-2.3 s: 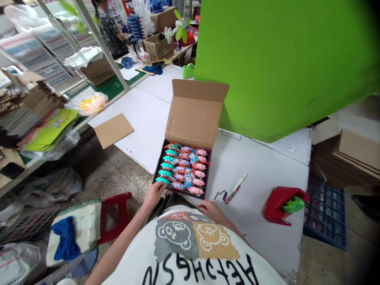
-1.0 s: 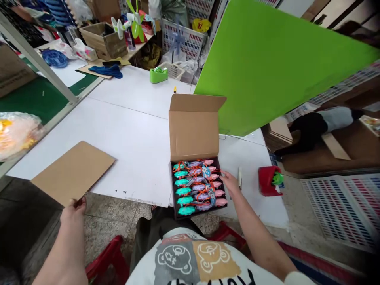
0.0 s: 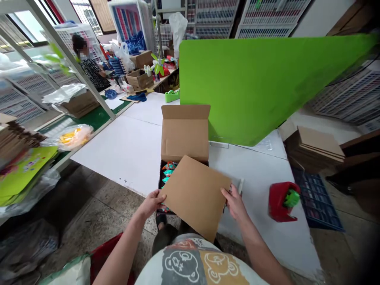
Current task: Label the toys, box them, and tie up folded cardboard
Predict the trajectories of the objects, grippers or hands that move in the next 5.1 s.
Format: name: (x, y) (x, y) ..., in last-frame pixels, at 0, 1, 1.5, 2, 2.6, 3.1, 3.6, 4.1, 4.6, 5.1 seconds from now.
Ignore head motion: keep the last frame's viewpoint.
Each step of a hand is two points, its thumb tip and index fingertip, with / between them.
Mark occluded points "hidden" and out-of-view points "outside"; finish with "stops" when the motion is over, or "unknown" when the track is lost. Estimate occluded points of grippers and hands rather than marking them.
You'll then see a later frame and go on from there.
printed cardboard toy box: (183, 152) (180, 167) (183, 161) (183, 161) (184, 157) (186, 157) (188, 172) (187, 196) (189, 195) (178, 191)
brown cardboard insert sheet: (195, 196) (217, 207) (216, 204) (186, 185) (185, 185) (186, 185) (187, 187) hidden hidden hidden
left hand: (166, 195)/(164, 194) (157, 172)/(159, 169) (168, 167)/(172, 161) (166, 189)/(162, 180) (182, 206)/(190, 193) stops
right hand: (221, 188)/(224, 178) (241, 211)/(244, 201) (242, 211)/(245, 201) (205, 185)/(208, 176) (207, 177)/(210, 170) (204, 161)/(202, 158) (207, 163)/(206, 164) (208, 167)/(201, 165) (189, 157)/(187, 158) (168, 157)/(170, 160)

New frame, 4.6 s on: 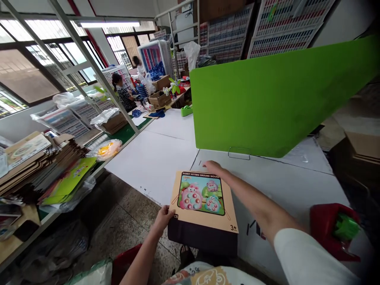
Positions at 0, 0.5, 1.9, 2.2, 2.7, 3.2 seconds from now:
printed cardboard toy box: (202, 206) (192, 201) (196, 215) (196, 213) (193, 211) (190, 205)
left hand: (176, 209)/(173, 209) (177, 214)/(175, 216) (174, 222)/(177, 207) (174, 220)/(177, 206) (178, 218)/(176, 207) (185, 219)/(179, 204)
right hand: (205, 168)/(203, 169) (184, 167)/(186, 171) (233, 236)/(231, 219) (233, 235)/(232, 218) (231, 236)/(231, 220) (214, 192)/(216, 183)

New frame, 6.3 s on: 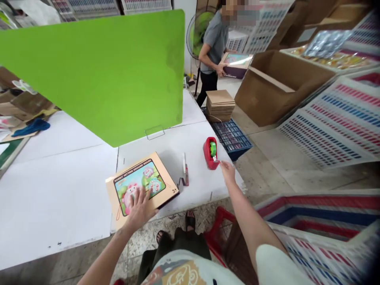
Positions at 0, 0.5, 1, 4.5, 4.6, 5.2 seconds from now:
printed cardboard toy box: (141, 188) (146, 186) (144, 179) (145, 184) (146, 184) (145, 187)
clear tape strip: (218, 162) (218, 161) (218, 179) hidden hidden (154, 230)
left hand: (154, 207)/(149, 189) (179, 178)/(182, 172) (220, 165)/(218, 167) (162, 192)/(156, 190) (158, 197)/(154, 194) (137, 228)/(135, 228)
right hand: (221, 162)/(220, 163) (220, 163)/(218, 164) (221, 189)/(217, 191) (168, 225)/(169, 227) stops

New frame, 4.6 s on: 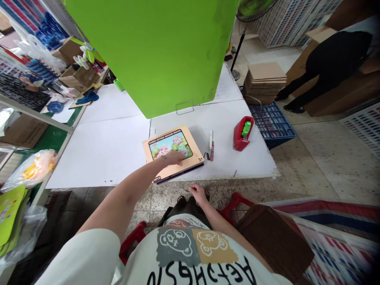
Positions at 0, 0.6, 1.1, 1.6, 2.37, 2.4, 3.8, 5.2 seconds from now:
printed cardboard toy box: (173, 152) (172, 155) (172, 155) (168, 164) (169, 164) (169, 164) (163, 167) (167, 162)
clear tape strip: hidden (178, 189) (178, 188) (177, 195) (175, 187) (175, 187) (169, 189) hidden
left hand: (185, 162)/(182, 159) (164, 185)/(163, 184) (163, 186)/(162, 185) (168, 192)/(165, 189) (167, 189)/(168, 184) (166, 189)/(168, 184) (160, 193)/(162, 188) (175, 208)/(173, 203)
right hand: (189, 188)/(190, 190) (189, 188)/(190, 190) (189, 190)/(189, 192) (185, 198)/(185, 199) (180, 187)/(179, 188) (179, 187)/(179, 187) (173, 196)/(172, 190) (206, 159)/(205, 159)

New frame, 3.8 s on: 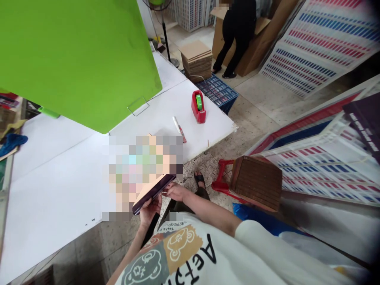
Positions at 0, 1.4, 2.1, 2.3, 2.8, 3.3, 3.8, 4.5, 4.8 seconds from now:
small dark cardboard scraps: hidden (178, 145) (186, 148) hidden hidden hidden hidden hidden hidden
left hand: (152, 199)/(151, 193) (173, 203)/(169, 200) (190, 148)/(180, 143) (197, 153)/(192, 145) unknown
right hand: (165, 194)/(162, 188) (180, 145)/(179, 145) (201, 161)/(197, 165) (197, 156)/(193, 159) unknown

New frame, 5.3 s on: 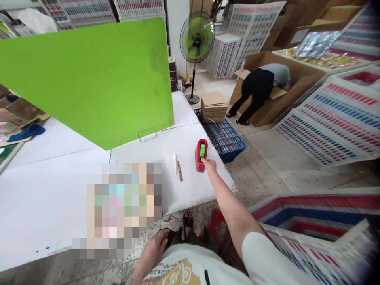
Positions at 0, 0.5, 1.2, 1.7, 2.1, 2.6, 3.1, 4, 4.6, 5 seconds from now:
clear tape strip: hidden hidden (203, 164) (203, 169) (206, 187) (207, 190) (216, 195) (164, 194) stops
left hand: (166, 241)/(171, 232) (167, 239)/(172, 232) (174, 237)/(178, 229) (203, 197)/(205, 181) (200, 195)/(206, 183) (206, 176)/(207, 179) (211, 183)/(214, 186) (148, 206)/(149, 198) (153, 208)/(150, 199) (153, 205)/(150, 199)
right hand: (202, 159)/(201, 161) (202, 160)/(202, 161) (203, 163)/(203, 164) (204, 167)/(203, 168) (210, 199)/(209, 200) (209, 204)/(208, 206) (216, 206)/(216, 207) (176, 195)/(177, 194) stops

